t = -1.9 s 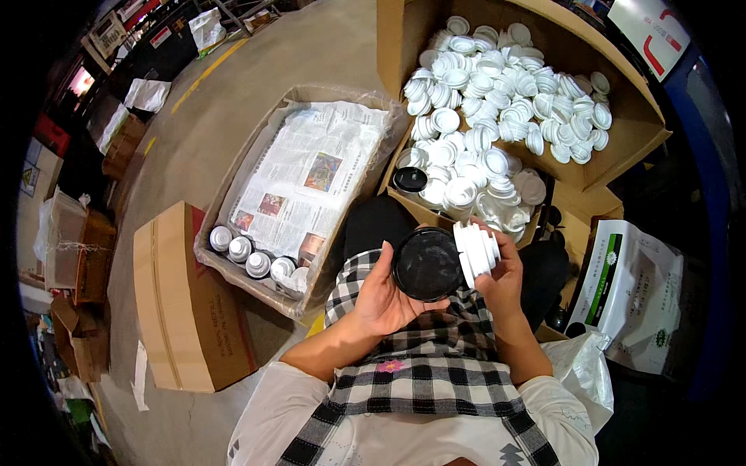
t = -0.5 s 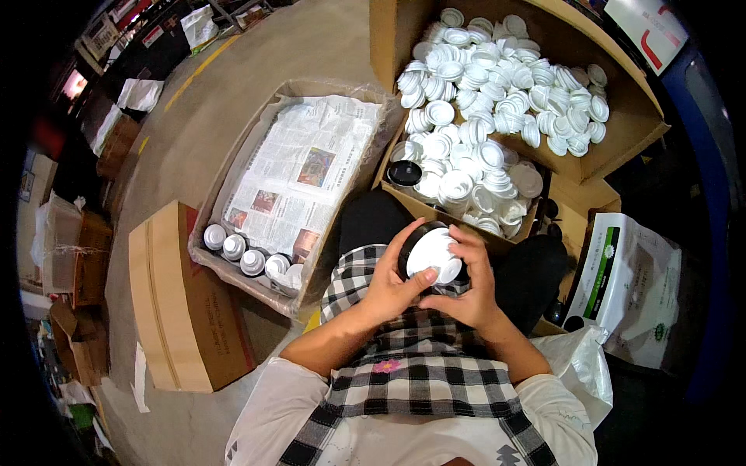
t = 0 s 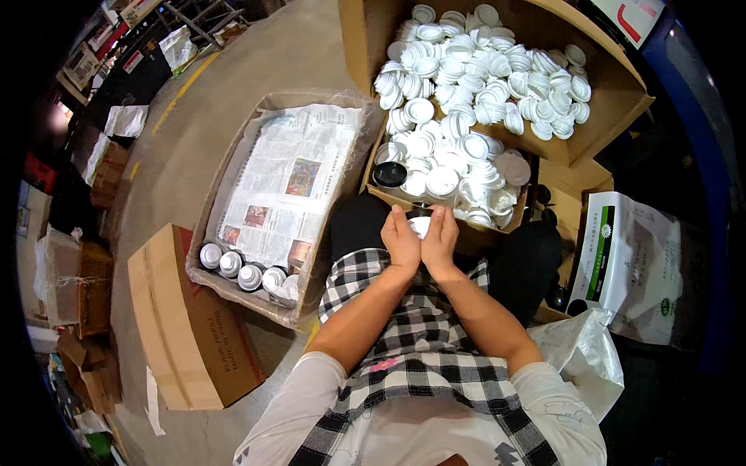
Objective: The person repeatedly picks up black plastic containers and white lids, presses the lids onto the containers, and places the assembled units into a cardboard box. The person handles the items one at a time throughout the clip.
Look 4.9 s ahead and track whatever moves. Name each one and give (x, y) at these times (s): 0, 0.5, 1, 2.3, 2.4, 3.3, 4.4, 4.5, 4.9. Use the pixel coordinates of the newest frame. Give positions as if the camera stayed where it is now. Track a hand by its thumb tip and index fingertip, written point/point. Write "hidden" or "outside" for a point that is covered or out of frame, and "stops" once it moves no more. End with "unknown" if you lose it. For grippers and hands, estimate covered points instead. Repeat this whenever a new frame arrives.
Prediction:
white stepped plastic lid: (420, 226) (424, 237) (361, 267) (252, 256) (252, 259) hidden (301, 257) stops
black round plastic container: (389, 175) (389, 175) (389, 175) (389, 175) (389, 175) (389, 175) (421, 193) (429, 202) (444, 213)
white stepped plastic lid: hidden hidden hidden hidden hidden (467, 220) (483, 204) (481, 209) (500, 224)
left hand: (395, 206)/(412, 215) (408, 226)/(413, 235) (346, 260)/(350, 269) (240, 258)/(246, 258) (242, 265)/(244, 267) (324, 196)/(321, 187) (403, 183)/(414, 178) (403, 190)/(426, 185) (395, 206)/(426, 190)
right hand: (436, 209)/(432, 211) (438, 221)/(435, 234) (371, 252)/(372, 266) (468, 202)/(464, 192) (467, 201)/(468, 192) (486, 222)/(482, 207) (499, 216)/(493, 198) (487, 221)/(489, 190) (515, 232)/(510, 202)

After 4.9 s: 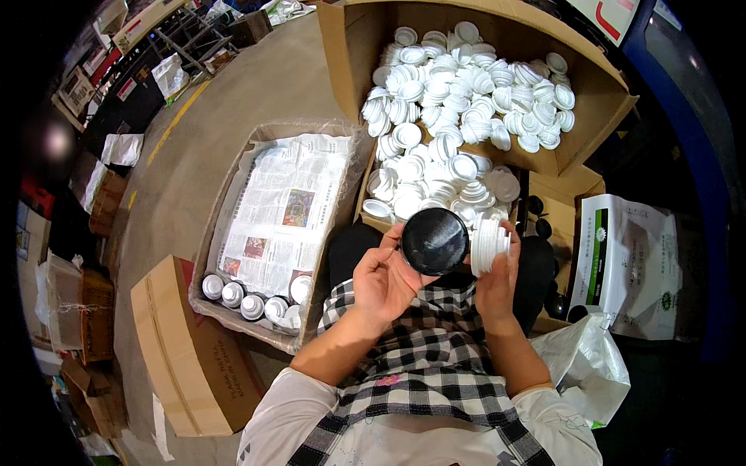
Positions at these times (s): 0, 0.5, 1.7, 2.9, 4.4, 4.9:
black round plastic container: (435, 241) (441, 251) (428, 247) (410, 237) hidden hidden
white stepped plastic lid: (490, 247) (462, 267) (440, 262) (414, 247) (301, 225) (282, 279)
left hand: (387, 238)/(416, 220) (418, 265)/(431, 237) (435, 267)/(420, 236) (404, 238)/(406, 234) (329, 216)/(322, 200) (423, 250)/(416, 234)
right hand: (504, 254)/(499, 223) (453, 287)/(489, 243) (433, 290)/(457, 242) (436, 217)/(423, 220) (566, 280)/(561, 277) (526, 159)/(520, 161)

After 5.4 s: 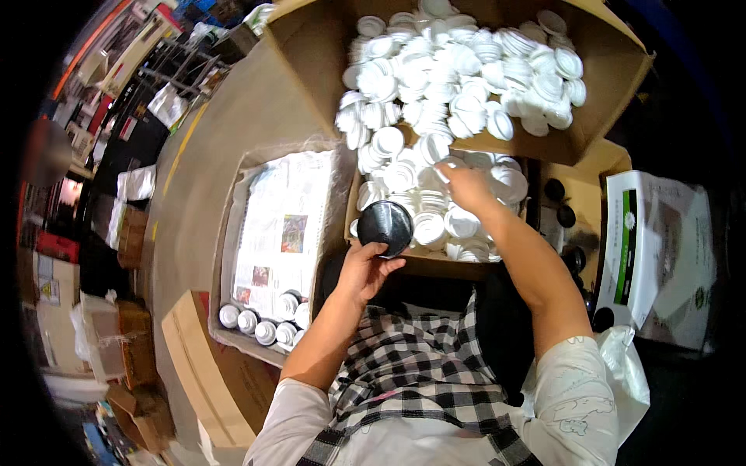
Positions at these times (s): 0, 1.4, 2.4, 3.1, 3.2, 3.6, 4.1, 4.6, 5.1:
black round plastic container: (385, 228) (396, 309) (392, 307) (414, 281) (408, 271) (414, 232) hidden hidden hidden
white stepped plastic lid: (450, 171) (431, 307) (404, 325) (417, 306) (407, 297) (411, 254) (373, 312) (373, 334) (369, 335)
left hand: (385, 247)/(390, 229) (345, 304)/(394, 296) (350, 335)/(380, 291) (414, 321)/(404, 276) (398, 294)/(397, 270) (379, 231)/(400, 237) (348, 295)/(355, 306) (355, 323)/(361, 329) (346, 310)/(355, 322)
right hand: (451, 182)/(438, 168) (429, 337)/(441, 273) (393, 351)/(428, 305) (446, 270)/(427, 260) (428, 272)/(425, 264) (436, 234)/(425, 239) (378, 285)/(378, 296) (373, 310)/(376, 322) (369, 301)/(372, 317)

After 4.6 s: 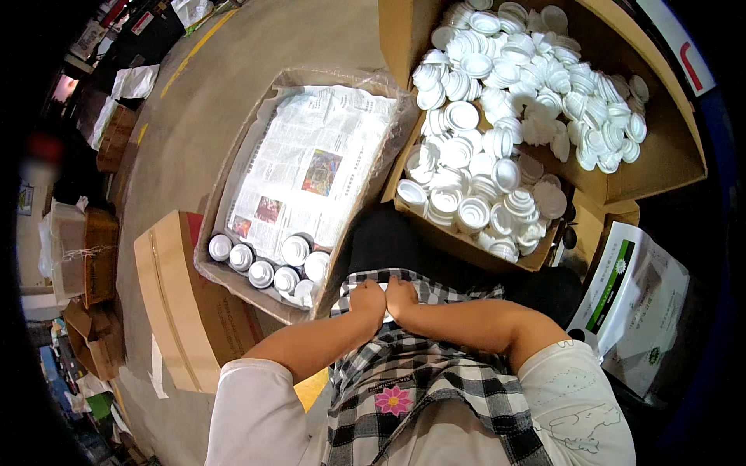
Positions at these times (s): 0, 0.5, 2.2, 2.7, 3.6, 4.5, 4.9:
left hand: (370, 286)/(373, 292) (363, 269)/(365, 283) (299, 239)/(294, 223) (338, 194)/(333, 173) (471, 141)/(456, 112) (489, 207)/(496, 190) (500, 333)/(494, 328)
right hand: (393, 277)/(389, 288) (389, 266)/(385, 281) (450, 289)/(436, 296) (517, 235)/(505, 237) (592, 290)/(587, 286) (552, 325)/(551, 329) (527, 296)/(526, 300)

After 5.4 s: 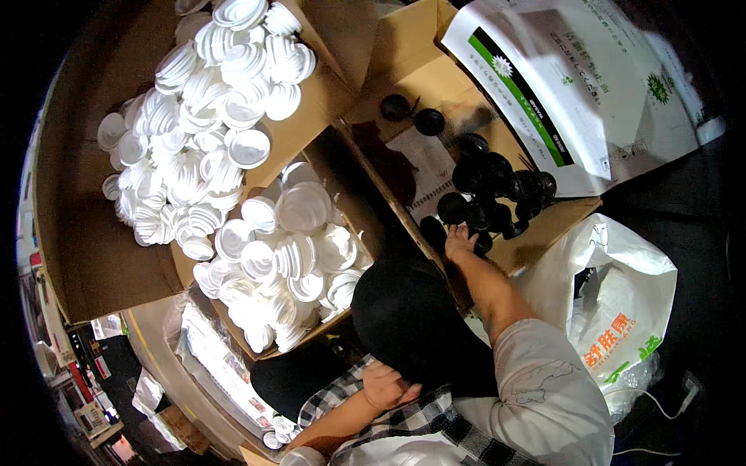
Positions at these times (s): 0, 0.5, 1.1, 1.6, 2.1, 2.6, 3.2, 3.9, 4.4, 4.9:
pair of black plastic containers: hidden (452, 226) (452, 223) (388, 314) (360, 415) (317, 450) (289, 378) (255, 273) stops
pair of black plastic containers: hidden hidden hidden hidden hidden (451, 320) (451, 320) (440, 218) (423, 234) (357, 396)
left hand: (419, 382)/(401, 387) (422, 378)/(404, 384) (372, 362)/(367, 372) (366, 355)/(337, 320) (338, 435)/(332, 430) (315, 439)/(293, 410) (284, 380)/(272, 367) (265, 332)/(254, 319) (358, 268)/(333, 225) (324, 383)/(317, 376)
right hand: (449, 243)/(454, 223) (453, 230)/(454, 230) (458, 232)/(461, 223) (401, 332)/(383, 306) (368, 442)/(373, 427) (324, 446)/(324, 437) (626, 322)/(631, 313) (443, 227)/(444, 201) (427, 211)/(394, 199) (385, 366)/(362, 364)

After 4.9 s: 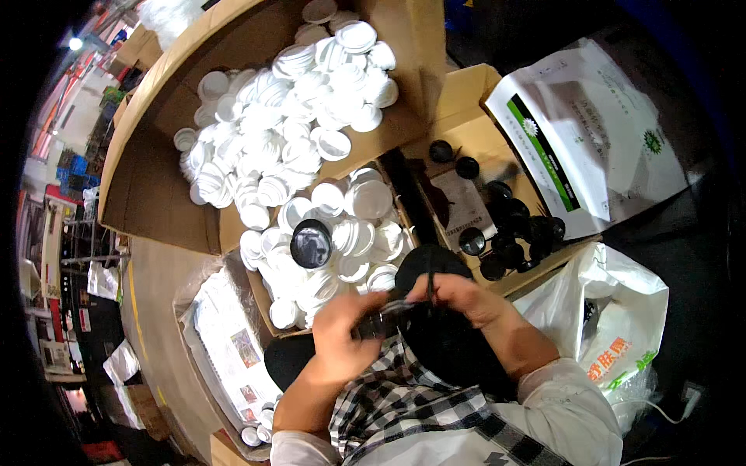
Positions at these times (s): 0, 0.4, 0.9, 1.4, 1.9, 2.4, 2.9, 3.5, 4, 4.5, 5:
pair of black plastic containers: (410, 320) (391, 397) (399, 363) (267, 235) (308, 208) stops
cluster of black plastic containers: (509, 214) (509, 214) (509, 214) (509, 214) (508, 225) (456, 186) (391, 359) (418, 426) (388, 457) (467, 374) (402, 420)
left hand: (374, 321)/(377, 303) (361, 415)/(361, 406) (392, 370)/(395, 358) (263, 245)/(255, 227) (267, 256)/(258, 238) (393, 244)/(370, 204) (331, 387)/(340, 362) (297, 414)/(284, 393) (348, 454)/(391, 430) (338, 429)/(338, 408) (388, 425)/(394, 392)
right hand: (436, 297)/(411, 307) (411, 387)/(394, 396) (418, 328)/(405, 316) (533, 193)/(532, 206) (513, 223)/(519, 218) (484, 188)/(463, 177) (402, 357)/(394, 355) (431, 426)/(414, 425) (399, 427)/(391, 422) (466, 330)/(463, 321) (412, 401)/(412, 380)

